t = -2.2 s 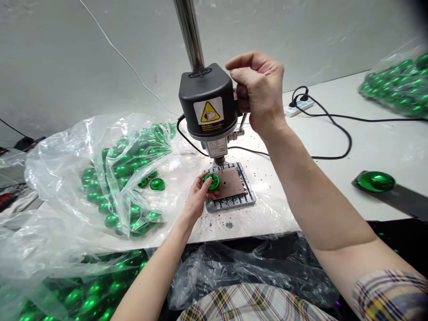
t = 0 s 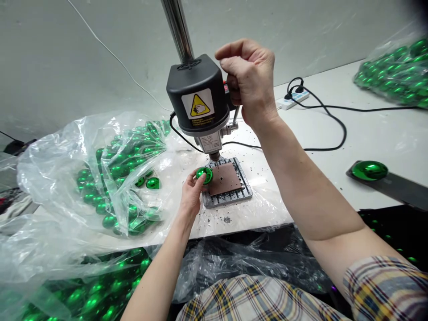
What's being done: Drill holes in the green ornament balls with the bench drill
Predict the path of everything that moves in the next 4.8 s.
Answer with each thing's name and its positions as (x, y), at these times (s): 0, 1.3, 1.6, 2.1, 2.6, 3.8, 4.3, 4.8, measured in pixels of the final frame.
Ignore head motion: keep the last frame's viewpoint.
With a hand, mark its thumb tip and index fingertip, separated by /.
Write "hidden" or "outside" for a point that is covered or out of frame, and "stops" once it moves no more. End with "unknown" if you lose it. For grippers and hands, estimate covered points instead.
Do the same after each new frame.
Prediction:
shiny green ornament ball: (205, 176) (219, 173) (221, 174) (221, 174) (221, 174) (219, 213) (229, 248) hidden
drill feed lever with red grip: (236, 114) (237, 114) (237, 118) (234, 128) (234, 136) (238, 114) stops
left hand: (206, 175)/(201, 170) (227, 179)/(219, 166) (228, 180)/(219, 166) (228, 180)/(220, 166) (229, 181)/(221, 166) (229, 222)/(215, 207) (230, 255)/(232, 241) (166, 204)/(175, 200)
right hand: (222, 63)/(217, 61) (222, 63)/(217, 62) (220, 67)/(219, 67) (238, 98)/(231, 98) (243, 142)/(239, 139) (228, 67)/(223, 55) (229, 75)/(220, 61) (228, 78)/(219, 62)

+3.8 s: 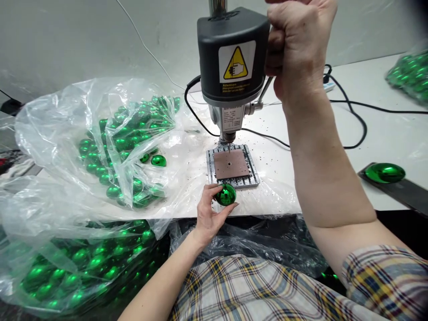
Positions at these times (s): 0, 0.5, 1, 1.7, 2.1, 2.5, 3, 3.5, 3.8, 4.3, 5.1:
shiny green ornament ball: (226, 194) (226, 229) hidden hidden hidden hidden hidden hidden hidden hidden hidden
shiny green ornament ball: (158, 160) (158, 160) (158, 160) (163, 155) (212, 160) (223, 155) (230, 158) (230, 158) (230, 157) (230, 157) (226, 161)
drill feed lever with red grip: (265, 89) (265, 88) (265, 86) (265, 84) (264, 88) (265, 88) (266, 87) (265, 88) (268, 94) (272, 98) (267, 92)
left hand: (235, 205)/(223, 189) (227, 236)/(230, 224) (172, 179)/(181, 177) (149, 144)/(162, 144) (218, 157)/(212, 152) (228, 157)/(220, 147) (234, 166)/(227, 152) unknown
right hand: (267, 24)/(269, 2) (266, 35)/(265, 8) (265, 40)/(264, 9) (268, 29)/(266, 3) (268, 19)/(265, 0) (271, 15)/outside (269, 15)/(266, 3) (268, 18)/(264, 10) (276, 27)/(272, 27) (283, 82)/(275, 78) (277, 21)/outside

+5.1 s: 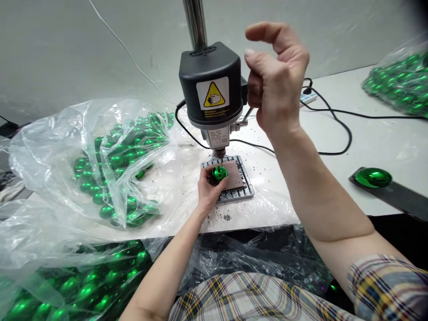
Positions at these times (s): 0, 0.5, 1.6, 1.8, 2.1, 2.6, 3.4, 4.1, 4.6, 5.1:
shiny green ornament ball: hidden hidden (155, 164) (158, 165) (188, 172) (215, 168) (221, 171) stops
drill feed lever with red grip: (247, 114) (243, 116) (241, 111) (243, 112) (245, 111) (251, 109) (250, 111) (251, 113) (252, 123) (252, 130)
left hand: (227, 179)/(217, 170) (228, 240)/(227, 229) (159, 163)/(156, 157) (149, 162)/(155, 157) (198, 178)/(182, 166) (221, 172)/(210, 162) (226, 177)/(219, 164) (230, 174)/(218, 166) stops
right hand: (248, 57)/(246, 43) (245, 75)/(241, 56) (239, 70)/(237, 54) (244, 66)/(239, 51) (242, 57)/(240, 53) (243, 46)/(241, 50) (243, 47)/(239, 50) (246, 56)/(242, 59) (255, 115)/(251, 112) (252, 143)/(253, 138)

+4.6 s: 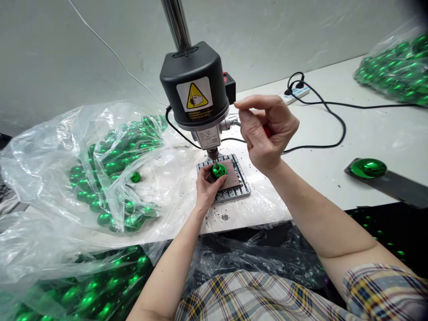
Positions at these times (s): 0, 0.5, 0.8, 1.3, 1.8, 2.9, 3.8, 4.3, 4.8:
shiny green ornament ball: (219, 171) (219, 171) (219, 171) (240, 242) hidden hidden hidden hidden hidden
shiny green ornament ball: (136, 177) (136, 177) (136, 177) (136, 177) (136, 177) (126, 174) (216, 170) (219, 172) (219, 170)
drill feed lever with red grip: (237, 123) (239, 130) (235, 117) (232, 115) (229, 116) (232, 114) (238, 112) (237, 112) (235, 119)
left hand: (226, 175)/(214, 167) (226, 176)/(214, 167) (226, 175)/(214, 167) (233, 262)/(244, 250) (183, 214)/(185, 212) (138, 170)/(120, 165) (222, 174)/(213, 164) (227, 175)/(216, 166) (227, 176)/(215, 167)
right hand: (240, 115)/(236, 113) (241, 143)/(239, 139) (229, 62)/(233, 50) (229, 73)/(222, 59) (228, 77)/(218, 60) (223, 68)/(220, 56) (223, 51)/(222, 57) (217, 48)/(222, 57) (231, 79)/(229, 80)

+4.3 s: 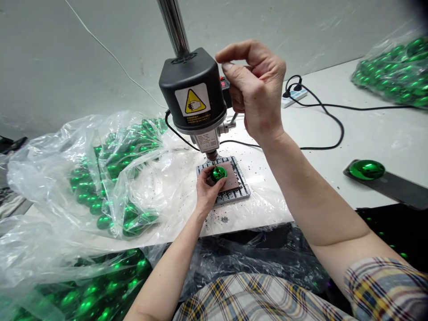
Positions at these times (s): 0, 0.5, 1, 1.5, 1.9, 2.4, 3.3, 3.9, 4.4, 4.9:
shiny green ornament ball: (219, 174) (219, 173) (218, 173) (219, 173) (237, 233) hidden hidden hidden hidden hidden
shiny green ornament ball: hidden hidden hidden hidden hidden hidden hidden (146, 164) (184, 179) (202, 184)
drill feed lever with red grip: (235, 116) (233, 123) (234, 128) (233, 128) (233, 116) (229, 119) (224, 115) (227, 117) (231, 115) (234, 114)
left hand: (226, 178)/(215, 168) (226, 178)/(215, 169) (226, 178)/(215, 169) (226, 178)/(215, 169) (241, 242)/(241, 232) unknown
right hand: (214, 56)/(219, 64) (228, 85)/(226, 86) (240, 122)/(235, 118) (239, 121)/(236, 115) (223, 67)/(217, 56) (228, 81)/(217, 68) (219, 78)/(212, 64) (219, 73)/(213, 64) (213, 58)/(215, 63) (217, 58)/(216, 61)

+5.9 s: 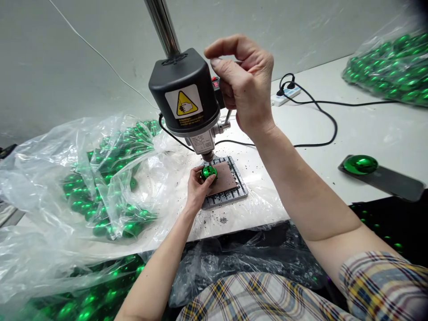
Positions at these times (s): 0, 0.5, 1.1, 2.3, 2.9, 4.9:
drill feed lever with red grip: (228, 116) (228, 116) (229, 116) (228, 128) (230, 135) (218, 119)
clear plastic bag of green balls: (92, 177) (92, 177) (92, 177) (92, 177) (92, 177) (105, 183)
left hand: (215, 174)/(205, 168) (221, 177)/(211, 168) (217, 176)/(207, 168) (223, 181)/(211, 170) (222, 181)/(212, 170) (48, 153)/(45, 162)
right hand: (209, 57)/(208, 60) (211, 57)/(210, 60) (212, 56)/(208, 61) (232, 122)/(227, 118) (233, 147)/(226, 146) (210, 80)/(204, 69)

